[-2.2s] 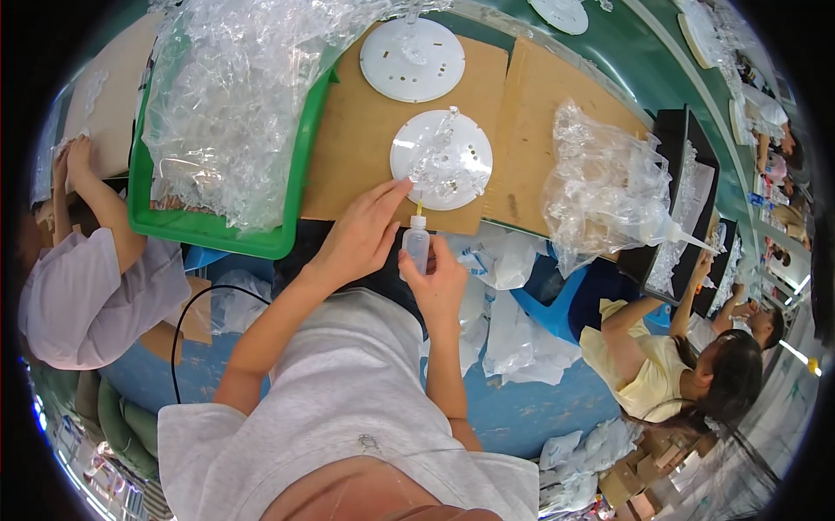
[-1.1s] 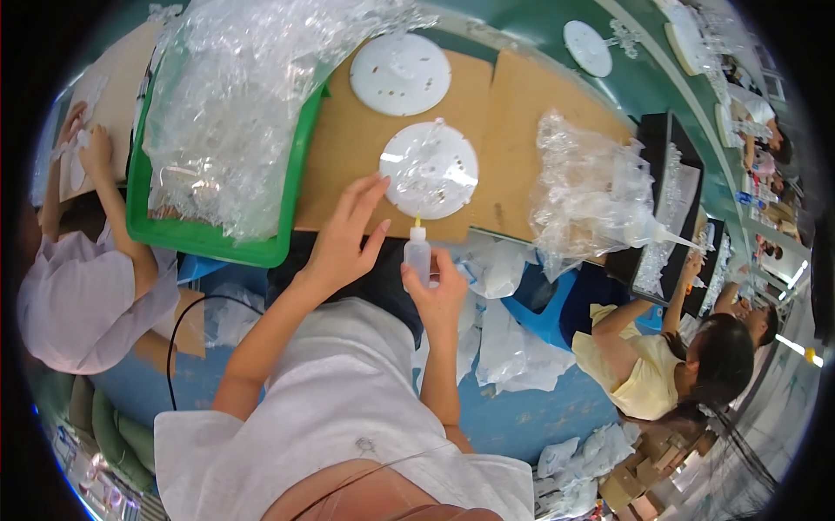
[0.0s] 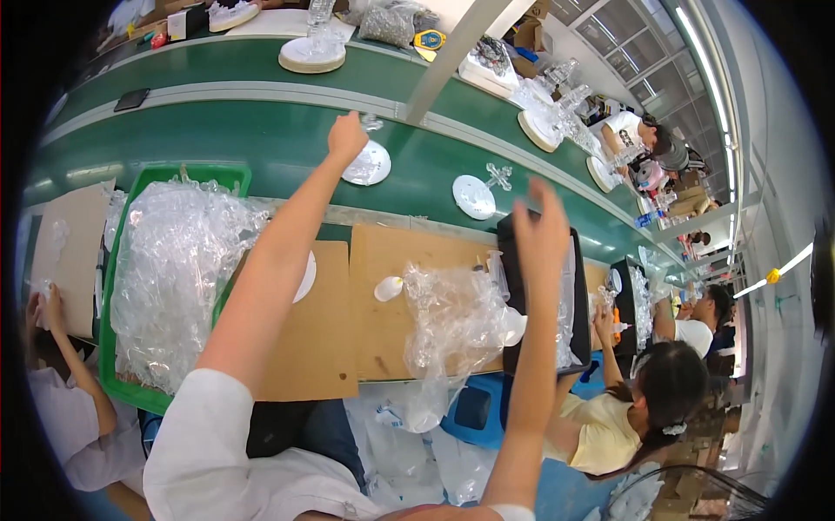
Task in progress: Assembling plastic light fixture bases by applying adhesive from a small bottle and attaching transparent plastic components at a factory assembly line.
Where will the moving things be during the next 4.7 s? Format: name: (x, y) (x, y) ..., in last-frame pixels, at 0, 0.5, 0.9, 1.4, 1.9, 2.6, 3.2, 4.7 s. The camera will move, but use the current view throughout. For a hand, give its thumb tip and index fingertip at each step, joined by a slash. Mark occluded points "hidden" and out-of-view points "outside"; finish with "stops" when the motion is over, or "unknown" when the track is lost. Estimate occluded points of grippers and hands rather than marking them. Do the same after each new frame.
white round base with clear cross: (365, 163) (399, 188) stops
white round base with clear cross: (474, 197) (503, 211) (498, 172) (327, 347) (321, 351) (337, 339) (339, 355) (326, 344)
clear plastic ornament piece: hidden hidden hidden hidden (142, 346) (392, 371) (366, 377) (311, 348)
left hand: (363, 128)/(365, 117) (131, 369)/(134, 352) (183, 299)/(171, 276) (204, 312)/(206, 285) (143, 375)/(142, 351) (318, 348)/(301, 323) (330, 368)/(318, 345) (293, 400)/(293, 401)
right hand: (518, 213)/(532, 192) (534, 187)/(538, 184) (549, 156)/(555, 152) (359, 321)/(360, 304) (379, 372)/(381, 352) (371, 378)/(374, 364) (356, 376)/(363, 369) (295, 363)/(313, 347)

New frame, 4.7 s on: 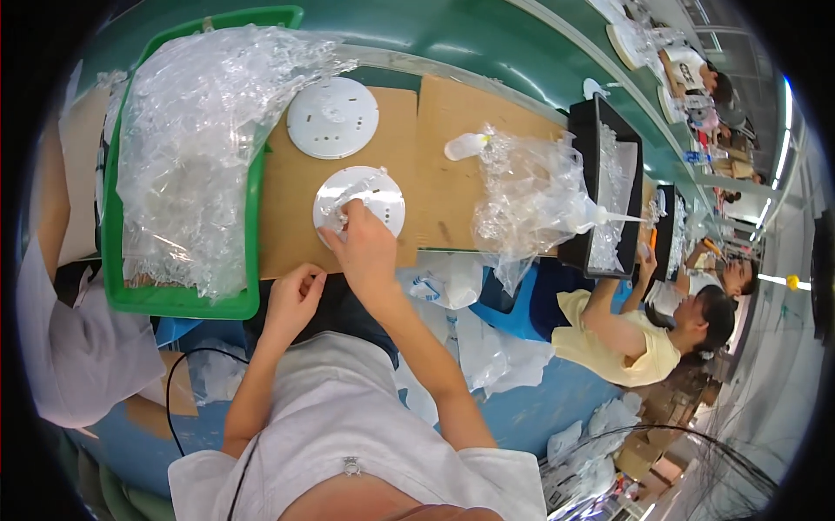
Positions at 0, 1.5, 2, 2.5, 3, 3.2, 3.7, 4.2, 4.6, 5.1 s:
small glue bottle with yellow tip: (466, 146) (466, 146) (466, 146) (468, 171) (422, 261) (416, 265) (419, 268) (414, 272) (406, 279) (398, 278)
white round base with clear cross: (359, 207) (362, 210) (375, 193) stops
clear plastic ornament piece: (341, 212) (357, 222) (361, 211) (368, 207) stops
left hand: (323, 277)/(323, 277) (322, 272)/(328, 249) (352, 273)/(350, 237) (369, 276)/(360, 236) (375, 280)/(370, 243) (380, 277)/(381, 236) (390, 269)/(390, 226) (388, 266)/(391, 225) stops
right hand: (327, 231)/(348, 211) (361, 246)/(358, 236) (383, 227)/(383, 212) (454, 180)/(483, 167) (413, 262)/(429, 252) (407, 264)/(423, 252) (409, 267)/(426, 256) (404, 271)/(422, 258) (394, 280)/(411, 269) (386, 279)/(402, 266)

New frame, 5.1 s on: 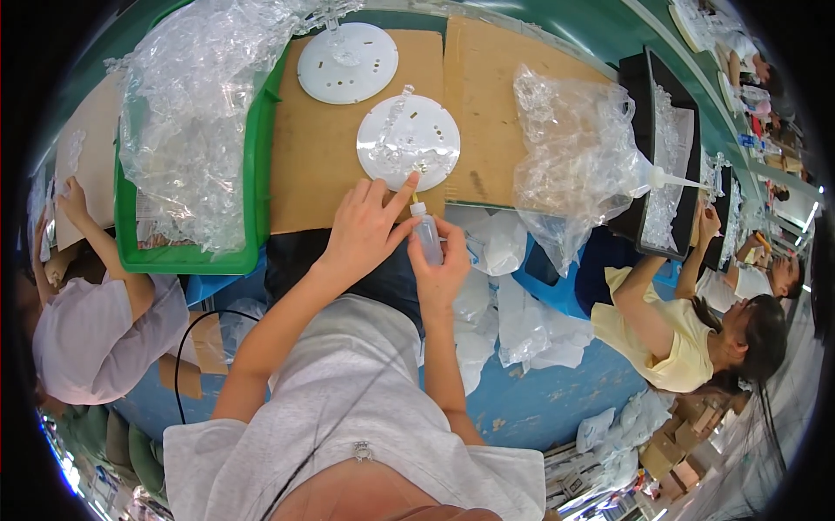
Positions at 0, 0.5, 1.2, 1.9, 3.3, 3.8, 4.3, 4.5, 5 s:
small glue bottle with yellow tip: (427, 236) (416, 227) (396, 228) (409, 231) (426, 213) (512, 116) (506, 104) stops
white round base with clear cross: (408, 143) (411, 144) (417, 145) (416, 146) (414, 140) outside outside outside outside
white round base with clear cross: hidden hidden hidden hidden outside outside outside outside (623, 29)
clear plastic ornament piece: (399, 158) (403, 160) (407, 160) (408, 159) (405, 151) outside outside outside outside
left hand: (408, 221)/(414, 176) (372, 201)/(379, 165) (372, 201)/(374, 161) (362, 204)/(362, 167) (394, 133)/(389, 105) outside outside outside (139, 267)/(138, 254)
right hand: (413, 236)/(433, 223) (407, 226)/(427, 215) (389, 226)/(408, 217) (404, 230)/(422, 220) (419, 217)/(440, 202) (495, 120)/(525, 112) (539, 188)/(559, 150) (649, 3)/(670, 2) (633, 6)/(641, 11)

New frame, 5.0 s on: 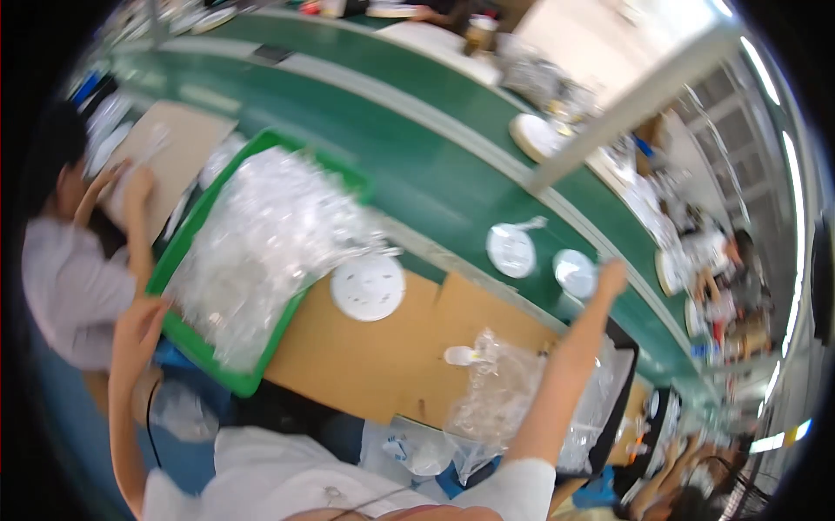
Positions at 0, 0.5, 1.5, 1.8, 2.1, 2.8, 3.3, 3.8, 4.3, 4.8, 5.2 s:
white round base with clear cross: (575, 274) (415, 344) (385, 356) (385, 356) (390, 358) (385, 380) (390, 382) (377, 362) stops
clear plastic ornament piece: hidden (243, 296) (392, 407) (392, 384) (403, 382) (402, 392) (408, 395) (371, 360) stops
left hand: (151, 327)/(154, 316) (239, 311)/(241, 292) (371, 398)/(383, 389) (369, 386)/(374, 363) (369, 362)/(363, 333) (374, 402)/(373, 371) (379, 408)/(380, 375) (331, 381)/(336, 361) (327, 419)/(339, 415) (332, 415)/(344, 411) (327, 406)/(338, 403)
right hand: (592, 247)/(597, 250) (470, 326)/(478, 312) (387, 408)/(399, 390) (392, 396)/(404, 379) (401, 385)/(410, 375) (397, 395)/(411, 385) (400, 397)/(415, 389) (358, 371)/(375, 362) (519, 387)/(518, 378) (489, 373)/(504, 370) (501, 381)/(519, 376)

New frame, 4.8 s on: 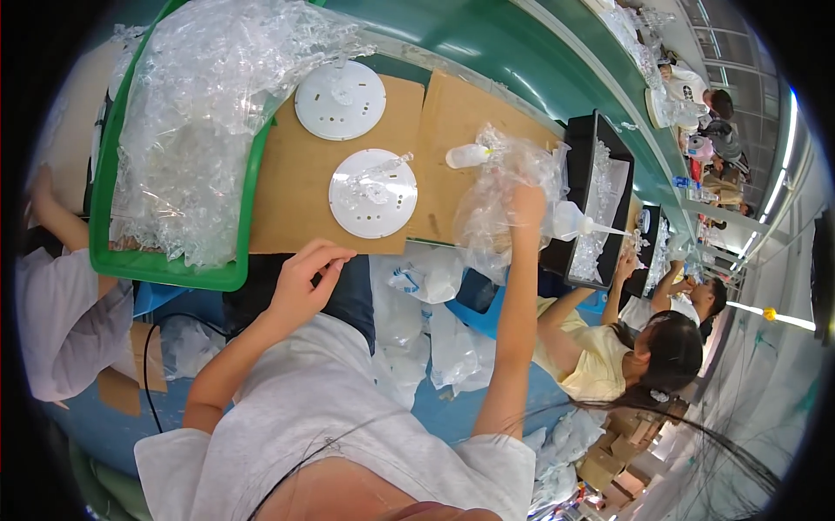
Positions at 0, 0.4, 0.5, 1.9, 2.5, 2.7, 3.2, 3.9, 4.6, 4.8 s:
small glue bottle with yellow tip: (467, 156) (467, 156) (467, 156) (470, 165) (371, 272) (363, 274) (353, 275) (347, 275) (339, 260) (337, 260)
small clear plastic piece: hidden (532, 197) (560, 218) (374, 220) stops
left hand: (338, 264)/(350, 254) (330, 255)/(341, 247) (326, 250)/(337, 241) (353, 228)/(358, 223) (350, 227)/(356, 220) (349, 227)/(356, 219) (346, 229)/(356, 217) (345, 230)/(359, 217) (311, 261)/(328, 235) (306, 262)/(317, 233)
right hand: (496, 187)/(511, 184) (514, 194)/(531, 189) (542, 217)/(558, 206) (448, 169)/(472, 166) (358, 271)/(379, 265) (353, 273)/(373, 267) (341, 274)/(359, 269) (336, 277)/(353, 272) (328, 261)/(347, 255) (326, 261)/(345, 254)

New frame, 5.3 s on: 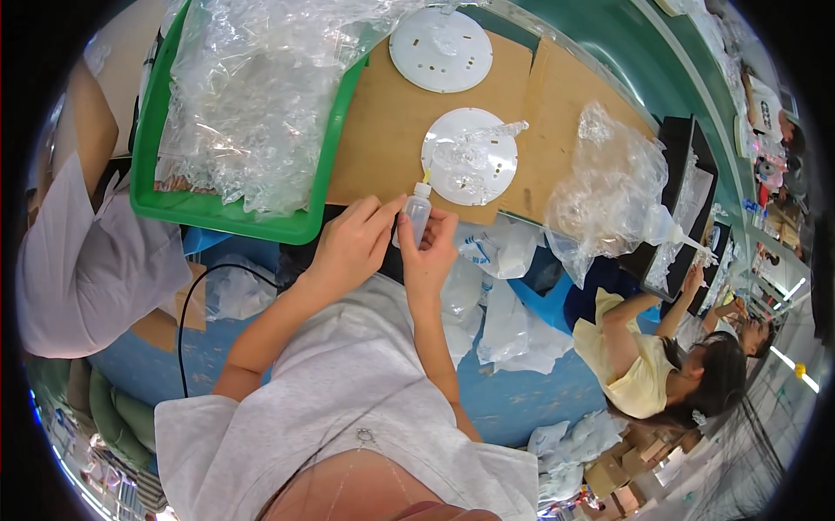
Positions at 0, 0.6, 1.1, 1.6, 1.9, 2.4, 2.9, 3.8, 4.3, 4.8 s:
small glue bottle with yellow tip: (415, 215) (412, 208) (408, 199) (403, 206) (470, 183) (569, 155) stops
white round base with clear cross: (470, 156) (470, 156) (467, 155) (467, 155) (467, 150) (507, 141) (572, 4) (672, 49) stops
small clear plastic piece: (470, 184) (470, 184) (471, 179) (483, 172) (480, 171) hidden hidden hidden hidden hidden
left hand: (386, 225)/(403, 198) (387, 228)/(405, 202) (441, 218)/(457, 174) (457, 215)/(473, 165) (443, 201)/(456, 142) (521, 116)/(523, 105) outside (368, 86)/(369, 69) (268, 124)/(280, 98) (270, 138)/(284, 114)
right hand: (402, 216)/(422, 213) (405, 209)/(421, 208) (402, 220)/(419, 214) (397, 231)/(424, 216) (411, 234)/(451, 218) (549, 148)/(585, 150) (484, 250)/(523, 234) (521, 278)/(547, 266) outside outside

